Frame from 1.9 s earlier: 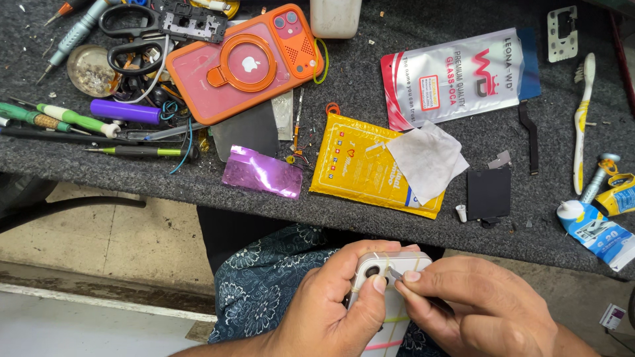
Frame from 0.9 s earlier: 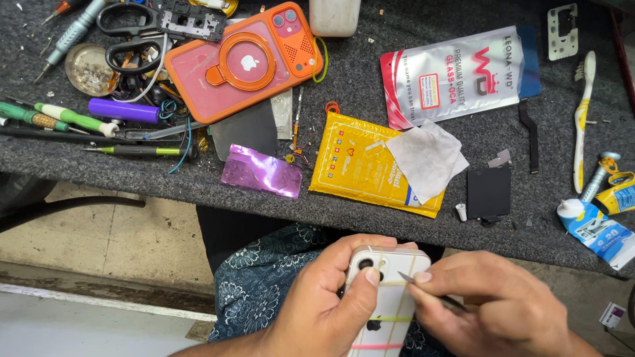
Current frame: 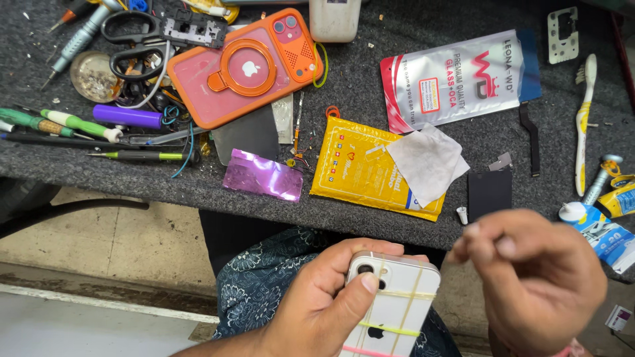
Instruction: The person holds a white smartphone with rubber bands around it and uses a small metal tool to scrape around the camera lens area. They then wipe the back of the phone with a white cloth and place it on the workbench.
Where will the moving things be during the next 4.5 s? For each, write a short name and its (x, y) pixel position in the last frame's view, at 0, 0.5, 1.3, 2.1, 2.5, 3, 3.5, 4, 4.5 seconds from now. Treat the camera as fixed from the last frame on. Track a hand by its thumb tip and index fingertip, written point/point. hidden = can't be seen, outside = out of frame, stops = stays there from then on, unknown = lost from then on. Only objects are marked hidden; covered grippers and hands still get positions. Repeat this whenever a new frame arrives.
white smartphone with rubber bands: (381, 323) (380, 315) (383, 315) (416, 319) (420, 322) (404, 316) (387, 321) (390, 320) (396, 316)
small metal scraping blade: (446, 262) (461, 162) (466, 171) stops
left hand: (373, 278)/(399, 253) (369, 282)/(379, 225) (360, 297)/(374, 224) (398, 312)/(418, 271) (402, 316)/(418, 278) (390, 293)/(408, 275) (377, 275)/(404, 277) (369, 269)/(406, 269) (373, 284)/(407, 267)
right hand: (479, 246)/(504, 248) (458, 189)/(459, 176) (423, 258)/(413, 240) (430, 294)/(427, 263) (423, 302)/(426, 281) (406, 276)/(404, 260) (439, 264)/(417, 251) (460, 261)/(435, 252) (442, 276)/(434, 246)

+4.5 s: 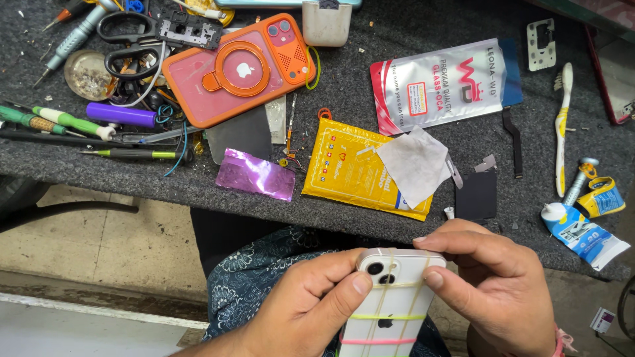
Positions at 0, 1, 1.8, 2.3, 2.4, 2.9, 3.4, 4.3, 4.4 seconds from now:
white smartphone with rubber bands: (386, 315) (367, 268) (375, 271) (385, 286) (379, 284) (362, 273) (361, 272) (364, 270) (367, 269)
left hand: (364, 283)/(397, 267) (344, 247)/(365, 223) (341, 268)/(347, 207) (341, 270)/(353, 219) (343, 267)/(353, 218) (317, 251)/(334, 211) (306, 254)/(332, 211) (316, 251)/(340, 207) (316, 249)/(337, 204)
right hand: (430, 276)/(423, 248) (399, 270)/(392, 222) (392, 268)/(368, 233) (400, 258)/(355, 246) (401, 271)/(355, 253) (378, 280)/(374, 237) (379, 277)/(379, 235) (382, 279)/(385, 234) (384, 278)/(385, 234)

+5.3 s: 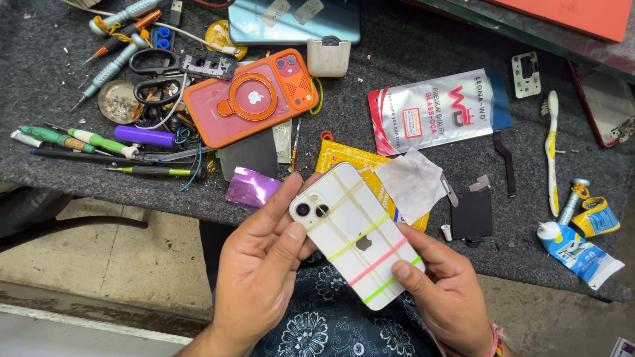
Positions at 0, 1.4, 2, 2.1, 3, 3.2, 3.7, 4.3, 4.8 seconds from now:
white smartphone with rubber bands: (359, 238) (365, 252) (378, 277) (372, 281) (370, 274) (372, 277) (372, 277) (376, 271) (369, 259)
left hand: (296, 228)/(299, 177) (298, 257)/(309, 195) (313, 308)/(308, 177) (327, 332)/(318, 181) (363, 273)/(345, 204) (368, 276)/(350, 203) (367, 275)/(348, 202) (358, 260)/(355, 193) (342, 244)/(334, 183)
right hand: (400, 267)/(392, 229) (406, 276)/(393, 237) (411, 283)/(363, 262) (406, 284)/(357, 271) (417, 249)/(344, 246) (414, 248)/(342, 247) (413, 249)/(346, 246) (420, 243)/(343, 244) (422, 236)/(338, 238)

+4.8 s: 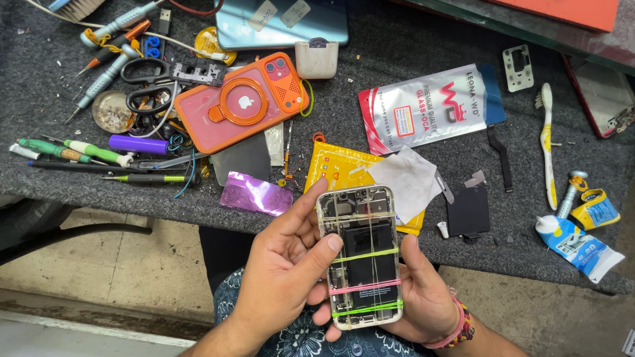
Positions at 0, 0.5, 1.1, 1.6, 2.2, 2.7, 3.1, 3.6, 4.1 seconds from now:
white smartphone with rubber bands: (361, 258) (357, 250) (356, 257) (342, 249) (345, 239) (360, 254) (363, 264) (382, 280) (385, 268)
left hand: (334, 243)/(326, 183) (322, 235)/(317, 182) (369, 302)/(356, 211) (276, 242)/(349, 200) (294, 208)/(367, 193) (316, 217)/(381, 217) (321, 219)/(397, 228) (358, 246)/(405, 249) (319, 268)/(346, 263)
right hand: (414, 233)/(331, 238) (404, 252)/(336, 247) (359, 314)/(373, 230) (354, 304)/(376, 239) (372, 294)/(384, 252) (379, 295)/(385, 288) (353, 304)/(357, 289) (428, 218)/(412, 203) (456, 223)/(436, 207)

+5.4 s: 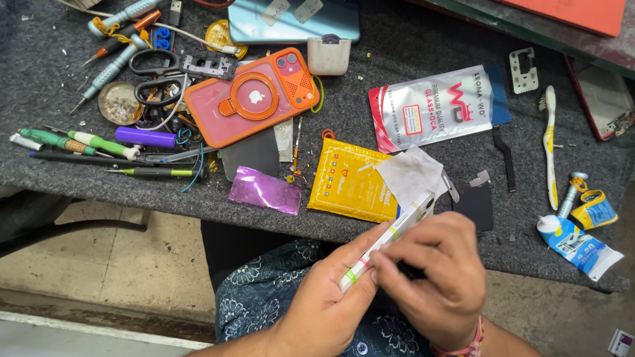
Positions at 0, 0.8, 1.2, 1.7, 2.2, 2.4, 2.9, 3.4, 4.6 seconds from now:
left hand: (378, 274)/(389, 227) (378, 284)/(392, 233) (379, 284)/(393, 236) (379, 292)/(393, 235) stops
right hand: (378, 253)/(394, 245) (382, 266)/(385, 248) (390, 257)/(399, 245) (383, 272)/(389, 262) (380, 282)/(385, 274) (382, 276)/(387, 267) (387, 268)/(392, 261) (385, 269)/(390, 262) (387, 274)/(388, 259)

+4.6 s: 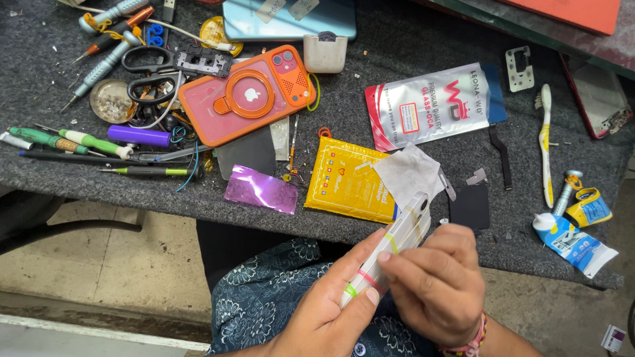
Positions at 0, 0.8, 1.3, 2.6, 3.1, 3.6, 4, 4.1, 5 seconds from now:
white smartphone with rubber bands: (385, 252) (386, 250) (384, 258) (392, 276) (386, 270) stops
left hand: (376, 294)/(388, 234) (377, 295)/(392, 234) (374, 300)/(396, 233) (359, 290)/(382, 248) (364, 289)/(378, 249) (367, 294)/(380, 250) (368, 295)/(380, 250) (370, 296)/(381, 250) (374, 297)/(386, 251)
right hand: (382, 272)/(383, 257) (378, 280)/(381, 263) (391, 277)/(392, 255) (414, 271)/(449, 212) (422, 245)/(438, 236) (415, 244)/(426, 238) (414, 243)/(425, 236) (412, 243)/(421, 238) (415, 244)/(429, 237)

